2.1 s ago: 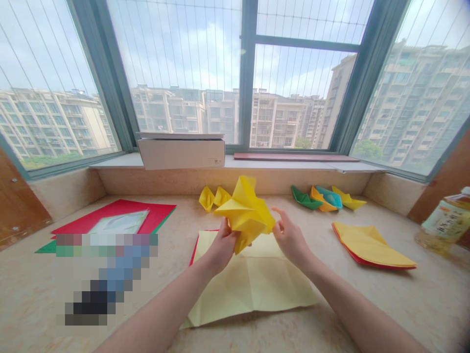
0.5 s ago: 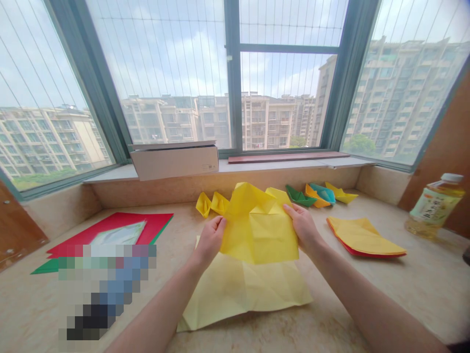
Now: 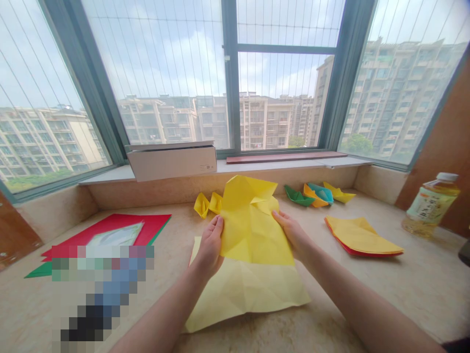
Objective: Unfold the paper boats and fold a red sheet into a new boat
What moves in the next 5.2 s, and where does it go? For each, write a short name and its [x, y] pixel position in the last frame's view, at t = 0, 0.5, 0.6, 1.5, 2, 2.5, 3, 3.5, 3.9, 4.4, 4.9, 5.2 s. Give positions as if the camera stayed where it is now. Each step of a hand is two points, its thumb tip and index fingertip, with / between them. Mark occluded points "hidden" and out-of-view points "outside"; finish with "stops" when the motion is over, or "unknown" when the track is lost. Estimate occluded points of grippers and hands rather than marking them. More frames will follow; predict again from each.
yellow creased origami paper: [252, 223] [254, 252] [254, 235] [249, 242] [241, 265] [243, 264] [229, 238] [256, 202] [253, 207] [258, 203] [253, 205] [244, 199]
left hand: [227, 217]/[232, 215] [249, 235]/[251, 235] [241, 228]/[245, 229] [212, 210]/[215, 212] [218, 215]/[217, 217] [212, 214]/[211, 215] [198, 206]/[201, 208] [226, 224]/[226, 226] [217, 216]/[213, 222] [215, 215]/[214, 218] [223, 222]/[222, 224] [218, 216]/[217, 218]
right hand: [270, 212]/[262, 210] [259, 226]/[249, 227] [266, 218]/[256, 217] [280, 213]/[271, 209] [280, 213]/[268, 211] [280, 209]/[283, 199] [275, 218]/[272, 217] [287, 203]/[289, 201] [290, 202]/[293, 199] [295, 199]/[297, 196] [297, 199]/[299, 195] [296, 197]/[291, 199]

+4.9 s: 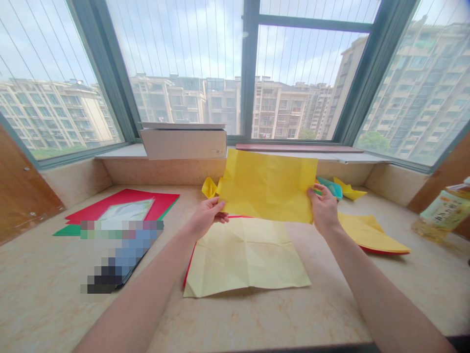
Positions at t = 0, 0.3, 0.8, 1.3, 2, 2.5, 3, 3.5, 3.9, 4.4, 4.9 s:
yellow creased origami paper: [267, 186] [258, 180] [255, 177] [251, 242] [265, 273] [238, 263] stops
yellow creased origami paper: [248, 188] [248, 188] [248, 188] [248, 188] [248, 188] [243, 189] [246, 188] [243, 207] [240, 206] [237, 220] [236, 204]
left hand: [230, 204]/[229, 207] [225, 198]/[224, 200] [219, 196]/[218, 198] [197, 244]/[200, 220] [260, 258]/[264, 238] [260, 259]/[266, 236] [259, 258]/[262, 239] [238, 215]/[247, 216] [241, 218]/[239, 213] [242, 220]/[243, 214] [241, 216]/[233, 208]
right hand: [306, 189]/[308, 186] [305, 188]/[300, 190] [291, 196]/[291, 198] [294, 238]/[286, 232] [295, 252]/[290, 249] [249, 201]/[247, 196] [251, 204]/[249, 203] [253, 222]/[246, 216] [247, 228]/[245, 216] [247, 230]/[239, 234] [247, 225]/[254, 214]

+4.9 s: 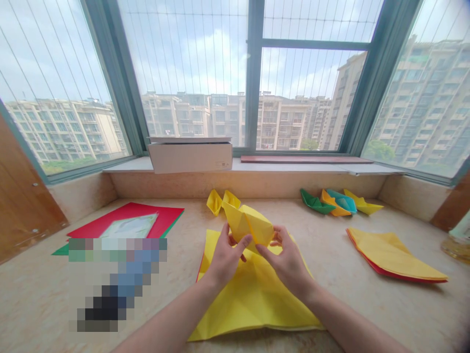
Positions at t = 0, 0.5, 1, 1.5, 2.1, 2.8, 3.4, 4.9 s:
yellow creased origami paper: [249, 225] [260, 224] [266, 229] [262, 228] [250, 230] [260, 234] [268, 264] [260, 230]
left hand: [252, 235]/[243, 224] [249, 238]/[244, 225] [253, 250]/[252, 244] [249, 239]/[242, 220] [234, 225]/[228, 224] [233, 221]/[229, 219] [243, 239]/[247, 223] [239, 248]/[237, 234]
right hand: [259, 245]/[265, 232] [263, 242]/[264, 237] [270, 239]/[269, 225] unknown

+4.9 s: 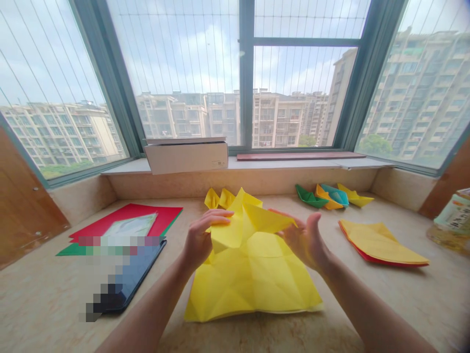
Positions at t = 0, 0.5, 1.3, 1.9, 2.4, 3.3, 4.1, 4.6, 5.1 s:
yellow creased origami paper: [248, 222] [242, 227] [231, 203] [241, 208] [243, 197] [253, 271] [246, 262] [246, 260] [250, 258]
red paper sheet: hidden hidden hidden hidden hidden [274, 298] [274, 298] [274, 298] [297, 296]
left hand: [232, 241]/[231, 228] [228, 235]/[228, 224] [214, 209]/[210, 204] [215, 210]/[213, 207] [203, 204]/[198, 200] [209, 260]/[218, 255] [235, 253]/[230, 238] [230, 250]/[224, 236] [219, 248]/[212, 231]
right hand: [310, 216]/[269, 220] [269, 252]/[274, 260] [278, 227]/[282, 203] [267, 227]/[262, 232] [286, 210]/[282, 213] [308, 297]/[300, 287] [253, 251]/[257, 237] [260, 247]/[265, 234] [276, 240]/[278, 229]

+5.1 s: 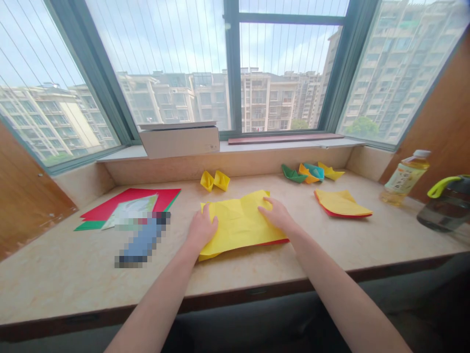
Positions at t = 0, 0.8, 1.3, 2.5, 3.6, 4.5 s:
yellow creased origami paper: [241, 223] [243, 211] [240, 211] [244, 224] stops
red paper sheet: [275, 242] [276, 247] [192, 182] [250, 248] [247, 244] [247, 244]
left hand: [215, 216]/[209, 204] [218, 210]/[214, 205] [212, 209]/[199, 190] [220, 213]/[227, 202] [232, 213]/[226, 204] [225, 210]/[224, 210]
right hand: [261, 207]/[264, 199] [270, 201]/[283, 182] [277, 196]/[285, 176] [269, 210]/[265, 201] [254, 205]/[264, 197] [253, 204]/[255, 196]

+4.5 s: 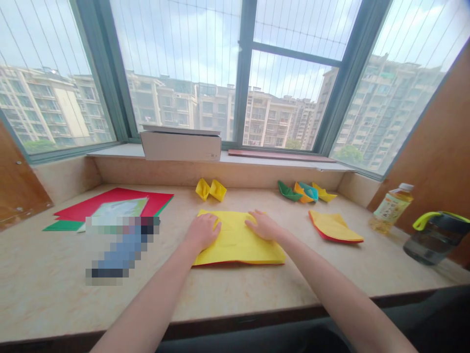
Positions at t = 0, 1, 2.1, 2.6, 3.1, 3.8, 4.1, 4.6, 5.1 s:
green paper boat: [288, 192] [269, 181] [240, 205] [240, 206] [241, 207] [240, 209] [241, 209] [242, 209] [245, 207]
left hand: [219, 223]/[218, 222] [221, 203]/[222, 206] [243, 215]/[235, 198] [236, 212]/[229, 199] [236, 211]/[234, 206] [232, 208]/[226, 200] [233, 209]/[228, 201] [235, 209]/[230, 205] [240, 211]/[236, 208]
right hand: [248, 219]/[250, 211] [279, 184]/[275, 184] [251, 219]/[246, 213] [250, 220]/[243, 212] [262, 211]/[257, 203] [254, 217]/[250, 216] [256, 218]/[252, 219] [261, 211]/[259, 216] [269, 205]/[266, 209]

